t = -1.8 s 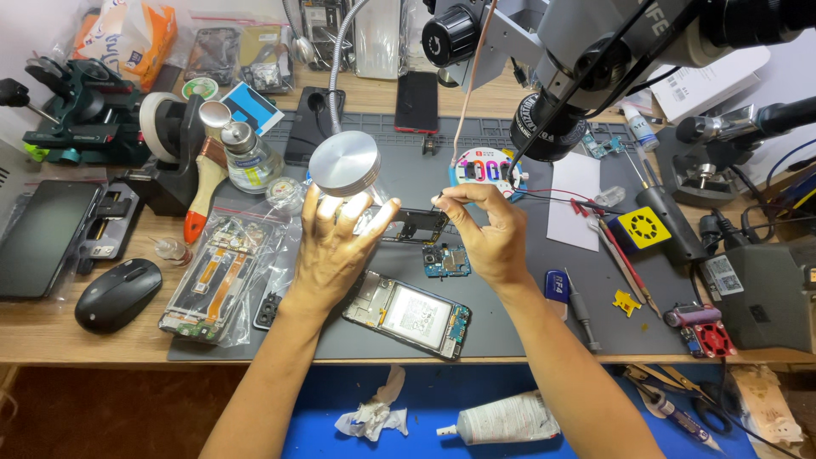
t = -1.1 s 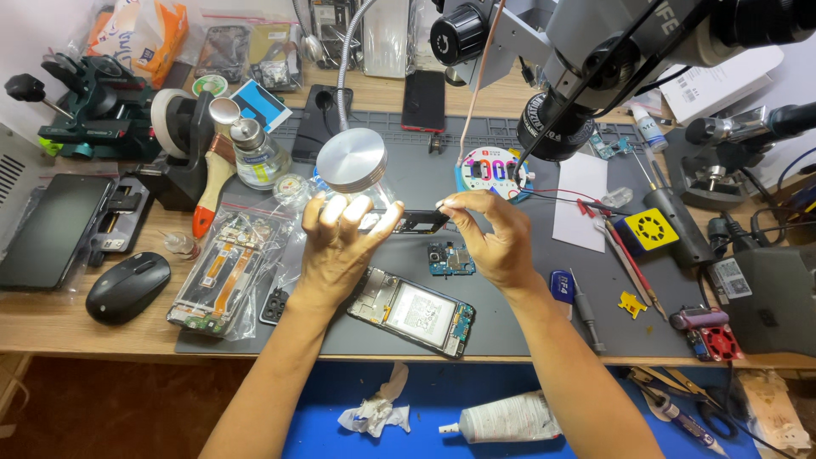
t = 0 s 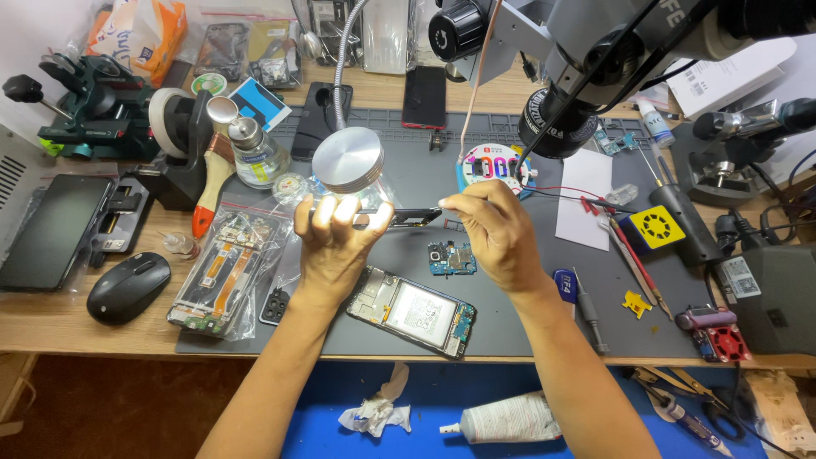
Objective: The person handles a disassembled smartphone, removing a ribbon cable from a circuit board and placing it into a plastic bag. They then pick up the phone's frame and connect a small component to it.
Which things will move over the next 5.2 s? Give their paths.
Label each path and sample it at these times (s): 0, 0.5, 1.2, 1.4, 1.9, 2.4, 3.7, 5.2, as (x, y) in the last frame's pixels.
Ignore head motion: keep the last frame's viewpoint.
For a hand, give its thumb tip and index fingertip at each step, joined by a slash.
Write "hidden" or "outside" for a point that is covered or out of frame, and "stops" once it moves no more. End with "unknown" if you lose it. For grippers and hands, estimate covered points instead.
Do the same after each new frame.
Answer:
left hand: (367, 215)/(384, 209) (370, 218)/(392, 211) (373, 217)/(383, 211) (379, 221)/(373, 211) (386, 226)/(372, 216) (377, 227)/(386, 210) (399, 256)/(399, 194) (409, 248)/(370, 171)
right hand: (455, 202)/(444, 203) (451, 211)/(435, 214) (429, 227)/(430, 206) (429, 223)/(429, 215) (433, 210)/(430, 198) (427, 192)/(422, 179) (403, 195)/(411, 182) (388, 195)/(388, 192)

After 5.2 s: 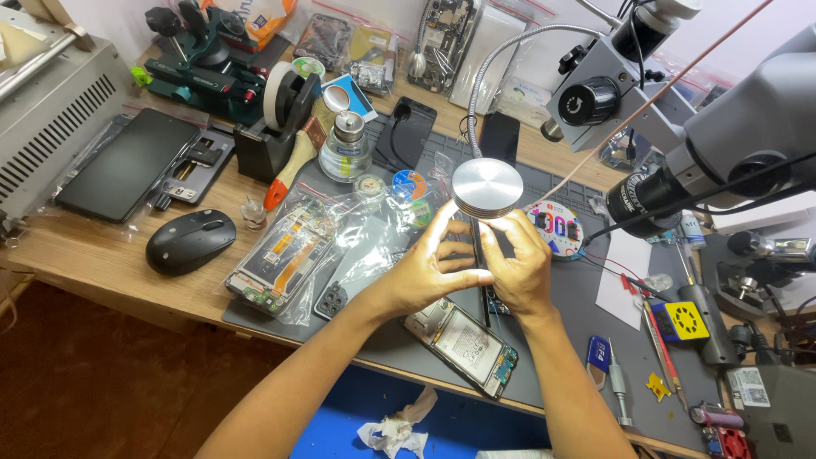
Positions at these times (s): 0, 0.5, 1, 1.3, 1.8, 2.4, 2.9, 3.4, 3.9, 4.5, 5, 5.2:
black phone midframe: (481, 261) (481, 261) (479, 265) (479, 264) (476, 268) (475, 267) (480, 266) (470, 244) (463, 241) (469, 255) (474, 261) (475, 261)
small SIM card tray: hidden hidden hidden hidden (518, 271) (514, 263) (491, 234) (485, 233) (478, 233) (485, 236) (504, 236) (491, 228)
left hand: (491, 281)/(462, 198) (483, 261)/(461, 195) (481, 254)/(457, 194) (477, 254)/(449, 195) (471, 244)/(438, 191) (470, 246)/(439, 190) (481, 253)/(446, 190) (477, 254)/(444, 192) (480, 254)/(445, 192) stops
right hand: (479, 225)/(480, 223) (482, 226)/(481, 222) (500, 227)/(479, 226) (472, 230)/(486, 234) (524, 249)/(522, 250) (517, 271)/(517, 247) (496, 243)/(508, 247) (490, 245)/(503, 252) (482, 241)/(493, 257) (491, 243)/(498, 254) (509, 240)/(514, 234) (512, 238)/(516, 223)

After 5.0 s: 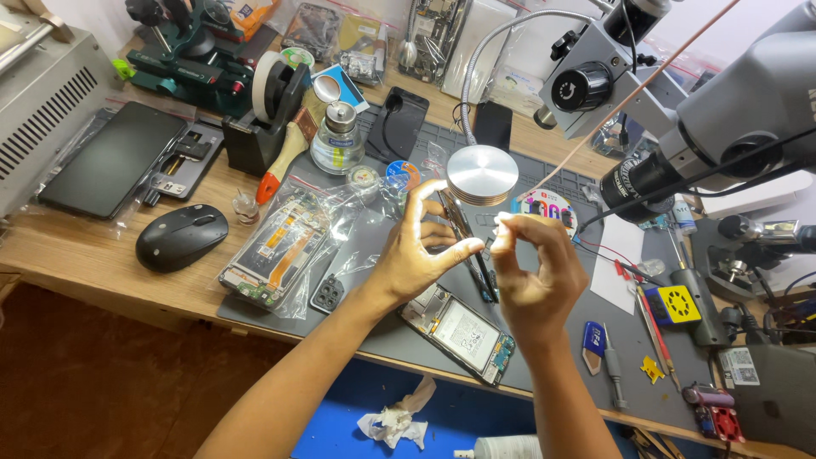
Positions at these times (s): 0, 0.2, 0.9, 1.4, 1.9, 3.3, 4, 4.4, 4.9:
black phone midframe: (469, 249) (469, 249) (468, 246) (463, 239) (469, 249) (446, 263) (444, 266) (448, 266) (455, 263)
left hand: (475, 247)/(440, 184) (476, 247)/(442, 183) (477, 246)/(441, 182) (473, 244)/(442, 184) (478, 249)/(442, 184) (437, 203)/(479, 205) (431, 206)/(471, 201) (441, 224)/(470, 202) (448, 221)/(454, 192)
right hand: (504, 226)/(508, 220) (506, 224)/(510, 209) (481, 220)/(492, 221) (475, 225)/(478, 214) (462, 220)/(463, 210) (451, 218)/(470, 213) (450, 226)/(470, 213) (464, 221)/(477, 212) (475, 221)/(482, 218)

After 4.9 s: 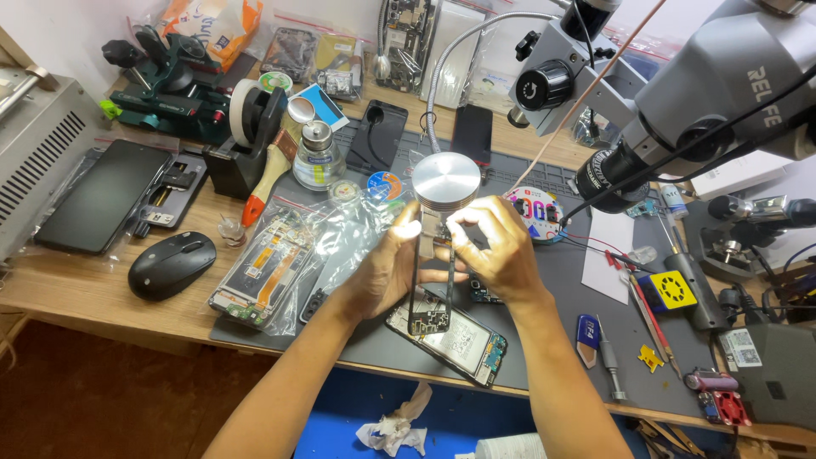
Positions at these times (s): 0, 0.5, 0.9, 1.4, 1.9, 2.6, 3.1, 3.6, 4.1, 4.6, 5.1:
black phone midframe: (433, 268) (441, 254) (445, 253) (442, 247) (442, 243) (442, 242) (440, 241) (443, 243) (437, 242) (448, 252) (449, 255)
small SIM card tray: hidden hidden hidden (461, 220) (461, 220) (461, 221) (481, 206) (467, 221) hidden hidden hidden
left hand: (421, 228)/(430, 198) (444, 242)/(418, 182) (450, 248)/(415, 181) (453, 258)/(410, 183) (455, 254)/(409, 183) (458, 257)/(413, 185) (454, 254)/(409, 187) (457, 258)/(412, 188) (458, 261)/(418, 191) stops
right hand: (449, 225)/(455, 221) (452, 218)/(444, 216) (453, 215)/(457, 213) (468, 226)/(475, 235) (489, 216)/(487, 209) (475, 229)/(480, 215) (499, 216)/(502, 200) (483, 226)/(486, 213) (457, 233)/(459, 223) (449, 226)/(446, 217) (455, 226)/(455, 229)

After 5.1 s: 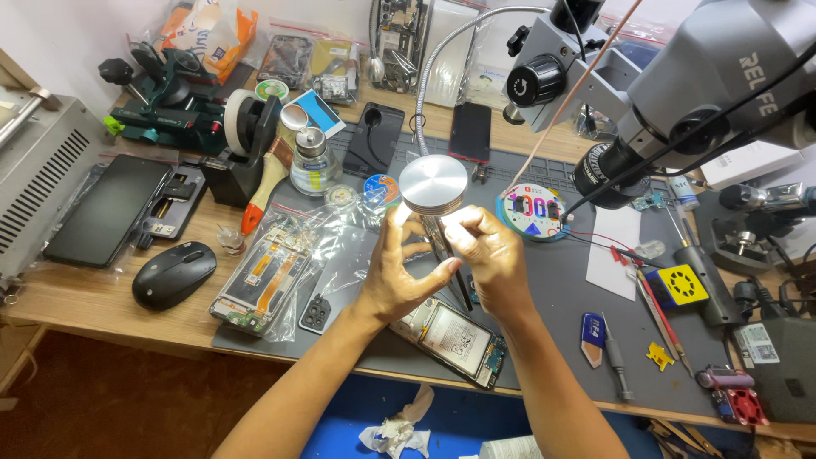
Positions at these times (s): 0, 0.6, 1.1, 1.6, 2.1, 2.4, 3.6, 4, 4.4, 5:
black phone midframe: (447, 255) (442, 249) (457, 266) (462, 260) (481, 255) (527, 267) stops
opened phone body with white battery: (449, 339) (449, 339) (449, 339) (449, 339) (449, 339) (449, 339) (449, 339) (449, 339) (447, 332) (564, 322)
clear zip bag with red seal: (354, 240) (354, 240) (354, 240) (354, 240) (354, 240) (416, 233) (438, 239) (456, 251) (417, 234) (459, 296)
small SIM card tray: (476, 250) (476, 250) (476, 250) (475, 254) (460, 240) (476, 245) (530, 263) hidden hidden hidden
left hand: (455, 264)/(412, 194) (453, 256)/(404, 189) (433, 243)/(400, 183) (444, 248)/(404, 184) (443, 243)/(413, 180) (412, 208)/(399, 179) (456, 277)/(445, 188) (480, 288)/(454, 201) (445, 265)/(391, 168) (472, 339)/(474, 249)
right hand: (450, 226)/(450, 230) (521, 243)/(523, 252) (539, 249)/(538, 243) (480, 246)/(482, 238) (466, 240)/(462, 235) (497, 219)/(493, 217) (538, 255)/(535, 251) (482, 234)/(480, 234) (466, 377)/(486, 316) (604, 334)/(594, 323)

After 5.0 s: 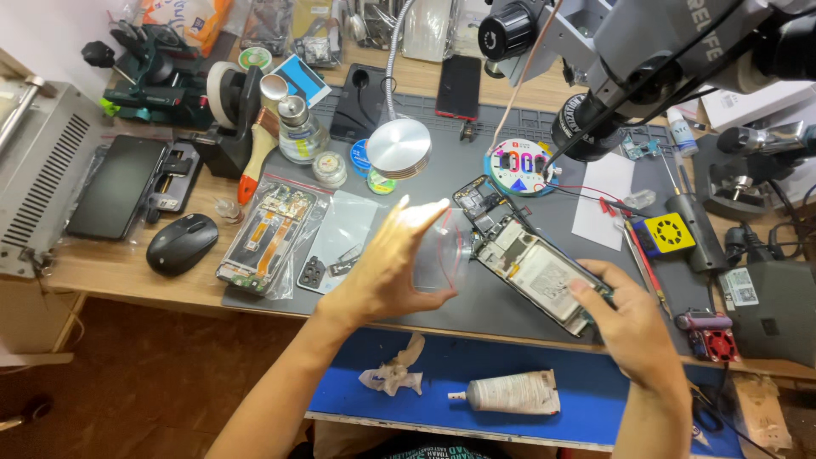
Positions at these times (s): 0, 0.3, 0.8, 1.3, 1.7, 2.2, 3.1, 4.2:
black phone midframe: (485, 208) (485, 208) (485, 208) (485, 208) (485, 208) (485, 208) (485, 208) (510, 222)
opened phone body with white battery: (542, 273) (500, 281) (405, 259) (260, 239) (306, 244) (277, 254) (362, 270) (372, 276)
clear zip bag with red seal: (433, 252) (415, 252) (391, 261) (289, 243) (326, 241) (302, 250) (389, 259) (344, 264)
glossy black phone back cover: (337, 242) (337, 242) (337, 242) (336, 240) (350, 245) (375, 250) (511, 244) (389, 265)
left hand: (450, 291)/(444, 208) (480, 311)/(490, 231) (407, 267)/(440, 204) (317, 242)/(261, 171) (355, 254)/(309, 179) (329, 259)/(280, 186) (451, 280)/(449, 191) (353, 253)/(291, 226)
right hand: (576, 282)/(569, 272) (521, 277)/(513, 257) (459, 233)/(445, 214) (304, 326)/(317, 255) (333, 303)/(336, 256) (352, 299)/(348, 265) (584, 227)/(569, 221) (492, 258)/(506, 240)

